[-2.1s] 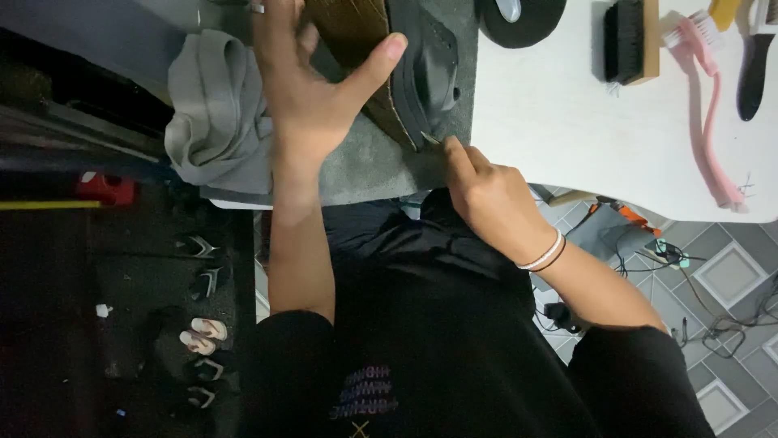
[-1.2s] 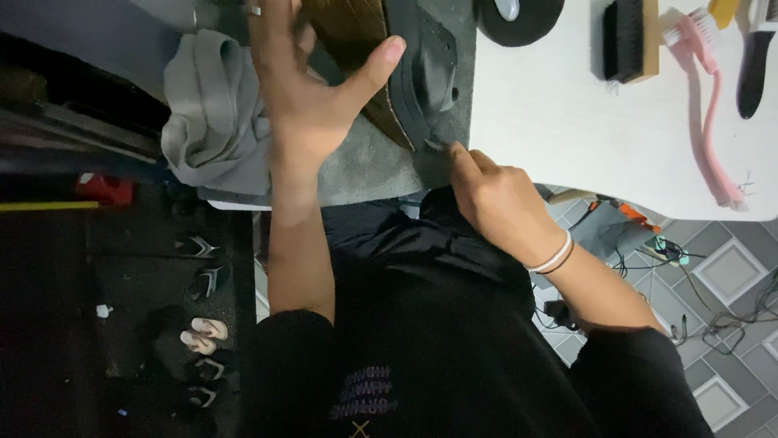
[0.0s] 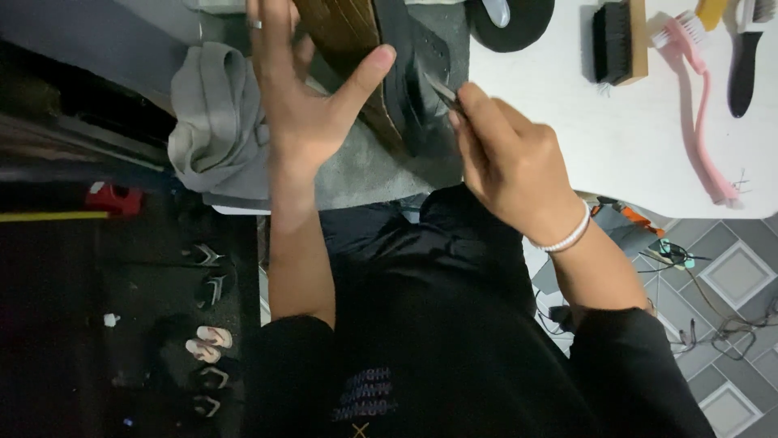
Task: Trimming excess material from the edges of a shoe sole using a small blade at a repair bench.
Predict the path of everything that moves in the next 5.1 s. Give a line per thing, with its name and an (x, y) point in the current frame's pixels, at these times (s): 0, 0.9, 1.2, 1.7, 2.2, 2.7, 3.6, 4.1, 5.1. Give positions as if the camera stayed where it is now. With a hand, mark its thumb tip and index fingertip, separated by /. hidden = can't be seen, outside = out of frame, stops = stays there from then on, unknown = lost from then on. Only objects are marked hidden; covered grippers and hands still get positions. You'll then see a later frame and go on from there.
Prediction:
black sneaker with brown sole: (382, 51) (373, 47) (365, 50) (372, 50) (380, 51) (384, 55) (382, 52) stops
small black-handled thread snips: (450, 99) (413, 34) (414, 55) (405, 92) (417, 119) (430, 147) (415, 106) (434, 144) (425, 125)
right hand: (458, 123)/(458, 94) (427, 65)/(423, 37) (424, 87)/(423, 50) (423, 117)/(416, 92) (445, 147)/(426, 117) (453, 172)/(441, 144) (439, 140)/(425, 104) (450, 166)/(441, 149) (439, 153)/(434, 123)

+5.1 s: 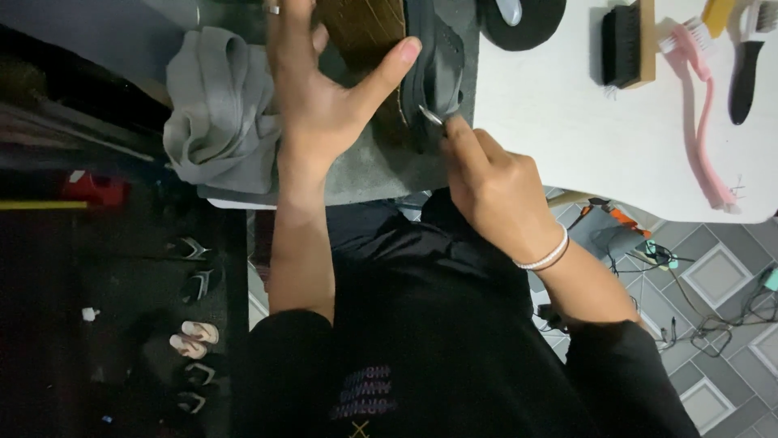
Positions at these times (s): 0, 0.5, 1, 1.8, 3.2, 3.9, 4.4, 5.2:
small black-handled thread snips: (438, 122) (443, 137) (432, 118) (434, 125) (435, 131) (459, 138) (449, 151) (451, 155)
left hand: (406, 58)/outside (410, 56)/outside (411, 57)/outside (413, 59)/outside (414, 57)/outside (413, 56)/outside (425, 58)/outside (428, 57)/outside
right hand: (450, 150)/(447, 120) (459, 167)/(452, 131) (456, 155)/(443, 117) (449, 158)/(443, 121) (453, 160)/(442, 127) (462, 161)/(460, 141) (457, 176)/(453, 147) (464, 182)/(456, 149)

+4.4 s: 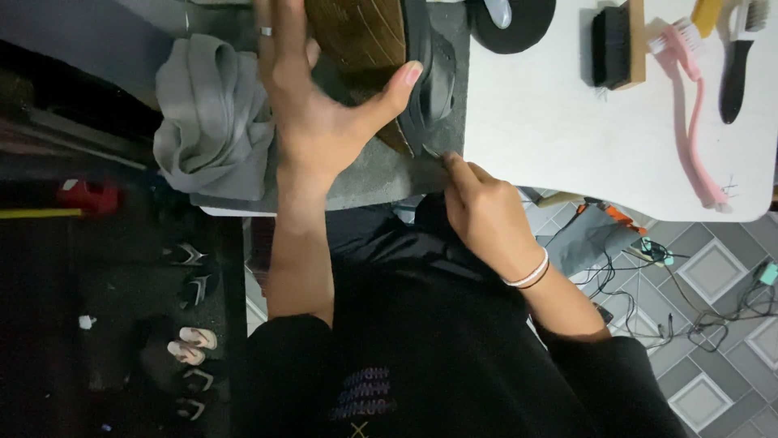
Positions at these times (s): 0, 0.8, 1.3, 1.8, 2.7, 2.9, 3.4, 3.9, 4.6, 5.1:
black sneaker with brown sole: (384, 54) (387, 59) (380, 60) (373, 53) (374, 80) (369, 81) (365, 84) (380, 69) (377, 71) (373, 70)
small black-handled thread snips: (441, 158) (444, 161) (436, 148) (489, 175) (511, 164) (513, 164) (485, 164) (445, 128) (418, 121) (429, 128)
left hand: (414, 68)/outside (417, 68)/outside (408, 72)/outside (409, 72)/outside (402, 132)/(299, 28) (384, 142)/(292, 41) (403, 125)/(280, 14) (430, 102)/outside (433, 116)/(298, 10) (437, 116)/(294, 5)
right hand: (450, 183)/(445, 154) (457, 189)/(449, 156) (457, 178)/(443, 143) (477, 176)/(482, 162) (502, 169)/(505, 149) (506, 167)/(506, 151) (473, 173)/(481, 142) (455, 145)/(451, 117) (433, 139)/(430, 110) (452, 146)/(445, 118)

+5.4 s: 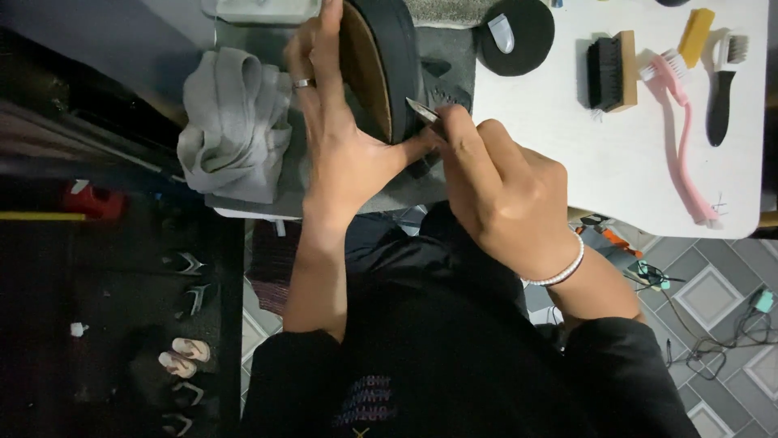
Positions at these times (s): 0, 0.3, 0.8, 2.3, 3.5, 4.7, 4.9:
small black-handled thread snips: (433, 119) (426, 120) (431, 128) (426, 119) (430, 128) (433, 137) (430, 139)
left hand: (451, 125)/(331, 17) (444, 124)/(329, 20) (416, 129)/(341, 22) (401, 116)/(331, 26) (407, 108)/(335, 15) (397, 94)/(315, 12) (399, 94)/(315, 17)
right hand: (452, 138)/(446, 108) (447, 142)/(442, 112) (458, 146)/(449, 119) (457, 140)/(441, 114) (459, 148)/(442, 123) (460, 157)/(446, 133) (464, 161)/(441, 129)

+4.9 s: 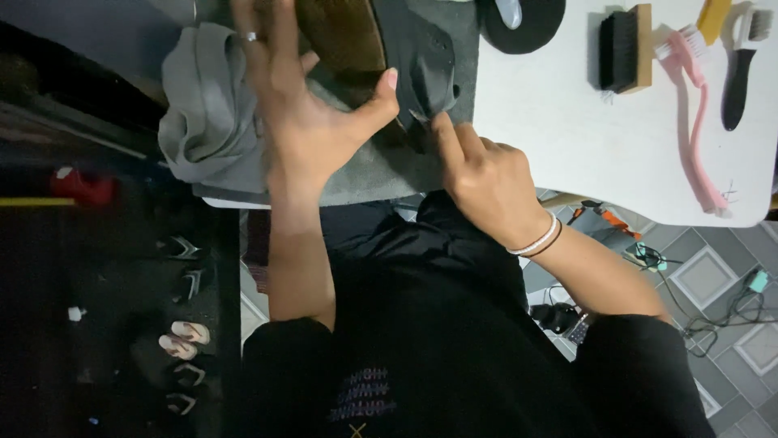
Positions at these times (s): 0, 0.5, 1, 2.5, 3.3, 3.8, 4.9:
black sneaker with brown sole: (384, 51) (379, 59) (374, 55) (364, 50) (370, 48) (373, 46) (386, 55)
small black-handled thread snips: (428, 124) (441, 147) (456, 103) (406, 47) (403, 85) (404, 99) (424, 124)
left hand: (394, 75)/outside (396, 71)/outside (394, 87)/outside (388, 86)/outside (385, 83)/outside (382, 81)/outside (394, 82)/(311, 1)
right hand: (464, 148)/(439, 113) (472, 171)/(453, 138) (461, 122)/(468, 94) (427, 73)/(425, 34) (425, 105)/(421, 72) (450, 117)/(423, 91) (450, 143)/(438, 120)

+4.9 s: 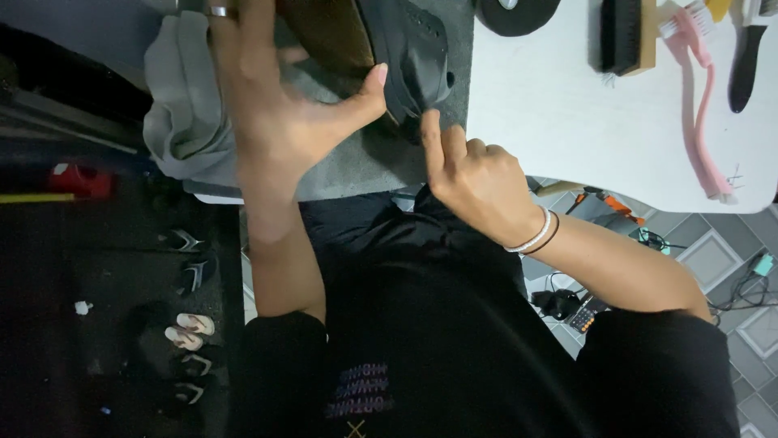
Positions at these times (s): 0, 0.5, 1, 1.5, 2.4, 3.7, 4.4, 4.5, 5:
black sneaker with brown sole: (374, 44) (384, 46) (387, 39) (374, 41) (373, 37) (384, 32) stops
small black-handled thread snips: (417, 116) (433, 135) (449, 77) (419, 47) (409, 97) (424, 92) (423, 116) (430, 123) (420, 91)
right hand: (444, 134)/(431, 111) (467, 154)/(446, 132) (459, 100)/(461, 73) (439, 72)/(437, 43) (449, 115)/(424, 90) (460, 131)/(440, 92) (464, 145)/(437, 110) (469, 152)/(445, 113) (451, 123)/(433, 87)

